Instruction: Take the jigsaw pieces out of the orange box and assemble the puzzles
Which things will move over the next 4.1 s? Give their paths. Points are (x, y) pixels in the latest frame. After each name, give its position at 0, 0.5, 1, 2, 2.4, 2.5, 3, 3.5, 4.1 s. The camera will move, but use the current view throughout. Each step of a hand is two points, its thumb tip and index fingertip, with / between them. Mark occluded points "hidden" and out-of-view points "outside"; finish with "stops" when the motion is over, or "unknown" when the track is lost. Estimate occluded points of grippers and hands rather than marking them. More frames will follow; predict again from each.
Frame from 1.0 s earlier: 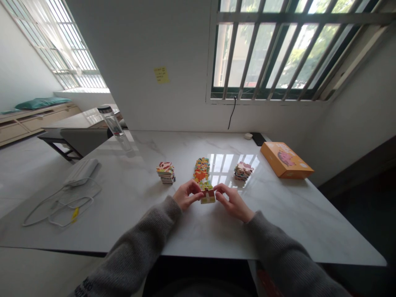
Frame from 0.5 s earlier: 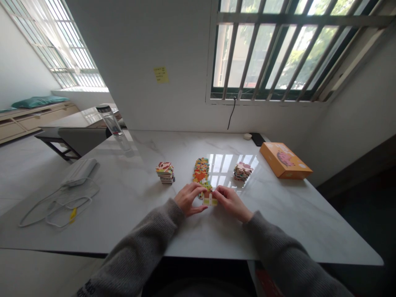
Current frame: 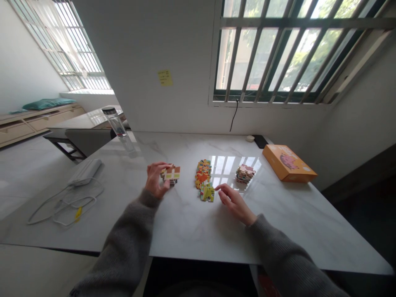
lime green patterned jigsaw piece: (207, 193) (207, 193) (207, 193) (208, 192) (210, 194) (209, 192) (209, 189) (208, 192) (246, 167)
left hand: (169, 180)/(171, 169) (162, 172)/(164, 164) (162, 163)/(167, 161) (208, 199)/(212, 185) (205, 195)/(210, 188) (205, 195)/(208, 185) (205, 196)/(206, 186) (204, 201)/(204, 194) (203, 201)/(206, 192)
right hand: (219, 191)/(216, 192) (219, 191)/(214, 193) (218, 192)/(214, 193) (211, 199)/(213, 190) (212, 195)/(216, 198) (213, 192)/(217, 196) (215, 190)/(217, 195) (213, 199)/(210, 192) (251, 172)/(250, 167)

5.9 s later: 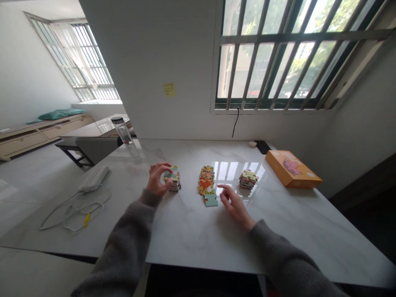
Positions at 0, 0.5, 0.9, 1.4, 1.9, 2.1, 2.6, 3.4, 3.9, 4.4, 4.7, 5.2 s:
plain teal jigsaw piece: (211, 200) (211, 200) (211, 200) (211, 200) (213, 199) (213, 199) (169, 171) (171, 173) stops
left hand: (169, 179)/(172, 175) (169, 180)/(172, 175) (180, 175)/(179, 171) (187, 182)/(189, 178) (211, 205)/(215, 195) (211, 203)/(213, 196) (164, 176)/(167, 170) (169, 179)/(168, 170) (206, 205)/(210, 189) (209, 204)/(212, 190) (209, 204)/(213, 195) (211, 202)/(208, 197)
right hand: (221, 194)/(217, 187) (224, 193)/(220, 185) (224, 193)/(221, 184) (216, 202)/(214, 194) (218, 195)/(218, 197) (219, 194)/(218, 192) (224, 193)/(220, 187) (219, 198)/(214, 192) (216, 202)/(214, 193) (216, 194)/(219, 194) (216, 194)/(217, 193) (214, 202)/(212, 191)

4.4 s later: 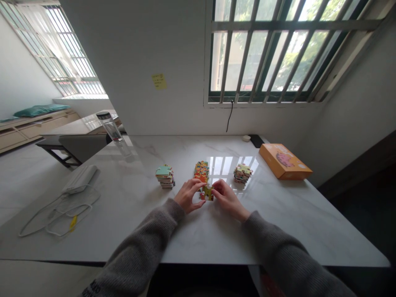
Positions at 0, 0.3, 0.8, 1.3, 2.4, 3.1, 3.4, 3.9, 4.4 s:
green and white jigsaw piece: (207, 191) (208, 194) (205, 191) (205, 191) (164, 167) stops
left hand: (203, 200)/(206, 185) (203, 200)/(207, 190) (205, 198)/(202, 193) (203, 198)/(203, 188) (157, 172)/(160, 168) (155, 173)/(156, 163) (180, 184)/(185, 178) (204, 199)/(207, 190) (203, 197)/(205, 188)
right hand: (211, 189)/(213, 189) (210, 189)/(211, 188) (209, 197)/(206, 186) (209, 198)/(208, 185) (216, 192)/(211, 185) (213, 192)/(209, 188) (210, 194)/(207, 185) (210, 191)/(212, 189) (210, 190)/(214, 193)

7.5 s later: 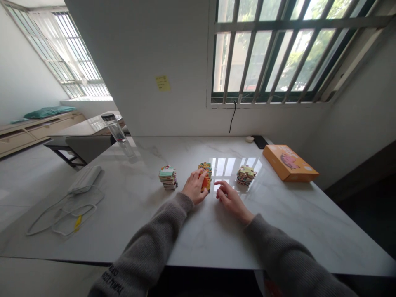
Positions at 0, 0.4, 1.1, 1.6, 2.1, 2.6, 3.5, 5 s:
mint and pink jigsaw piece: (167, 172) (167, 172) (167, 169) (169, 163) stops
tall stack of jigsaw pieces: (168, 178) (168, 178) (169, 176) (169, 169) stops
orange, yellow and grey jigsaw piece: (205, 184) (204, 184) (203, 184) (203, 184) (204, 184) (205, 185) (207, 184) (193, 190)
left hand: (205, 189)/(209, 172) (200, 193)/(204, 179) (178, 200)/(177, 190) (178, 189)/(177, 184) (205, 191)/(204, 176) (201, 191)/(206, 178) (208, 192)/(208, 178) (190, 197)/(191, 189)
right hand: (217, 190)/(214, 185) (216, 192)/(213, 188) (216, 195)/(211, 191) (216, 196)/(211, 192) (216, 195)/(210, 191) (213, 182)/(209, 177) (215, 181)/(212, 180) (213, 189)/(210, 184)

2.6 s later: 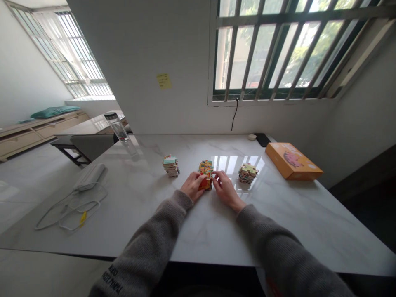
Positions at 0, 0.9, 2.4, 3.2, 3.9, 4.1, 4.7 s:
orange, yellow and grey jigsaw piece: (205, 182) (208, 182) (194, 188) (212, 218) (207, 214) (207, 214) hidden
red and yellow sunray jigsaw piece: hidden hidden (207, 190) (209, 190) (208, 187) (208, 186) (207, 214)
left hand: (202, 189)/(207, 176) (208, 190)/(209, 176) (191, 195)/(192, 187) (206, 227)/(214, 217) (201, 194)/(204, 183) (205, 199)/(209, 184) (205, 225)/(205, 211)
right hand: (213, 180)/(210, 175) (216, 179)/(212, 178) (214, 186)/(211, 182) (218, 183)/(213, 178) (209, 192)/(210, 185) (210, 188)/(212, 186) (217, 181)/(215, 181)

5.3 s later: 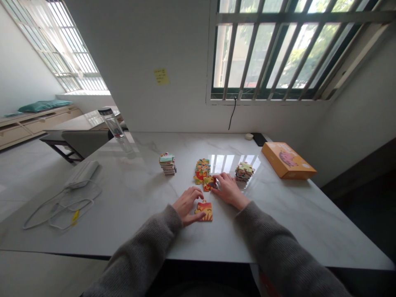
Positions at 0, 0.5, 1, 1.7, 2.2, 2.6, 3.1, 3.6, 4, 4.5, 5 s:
multicoloured dotted jigsaw piece: (209, 183) (208, 181) (204, 181) (205, 210) (204, 211) (204, 212) (204, 212) hidden hidden hidden hidden
olive green and cream jigsaw piece: hidden hidden hidden (211, 183) (211, 182) (211, 182) (205, 188) (206, 210) (205, 211) (205, 211) hidden
dark green, red and yellow jigsaw piece: hidden hidden hidden hidden hidden hidden hidden (209, 183) (209, 182) (203, 195) (205, 211)
left hand: (203, 212)/(203, 200) (206, 188)/(209, 174) (200, 189)/(202, 178) (199, 219)/(198, 208) (200, 220)/(198, 209) (203, 190)/(204, 186) (203, 198)/(204, 190) (201, 219)/(201, 209) (201, 208)/(200, 202) (199, 202)/(203, 194) (202, 219)/(202, 210)
right hand: (212, 189)/(212, 178) (212, 181)/(215, 183) (210, 181)/(211, 184) (221, 177)/(218, 174) (214, 189)/(213, 179) (215, 182)/(215, 180) (208, 186)/(210, 185) (217, 181)/(214, 180) (212, 185)/(213, 179) (205, 191)/(209, 191) (213, 183)/(211, 182)

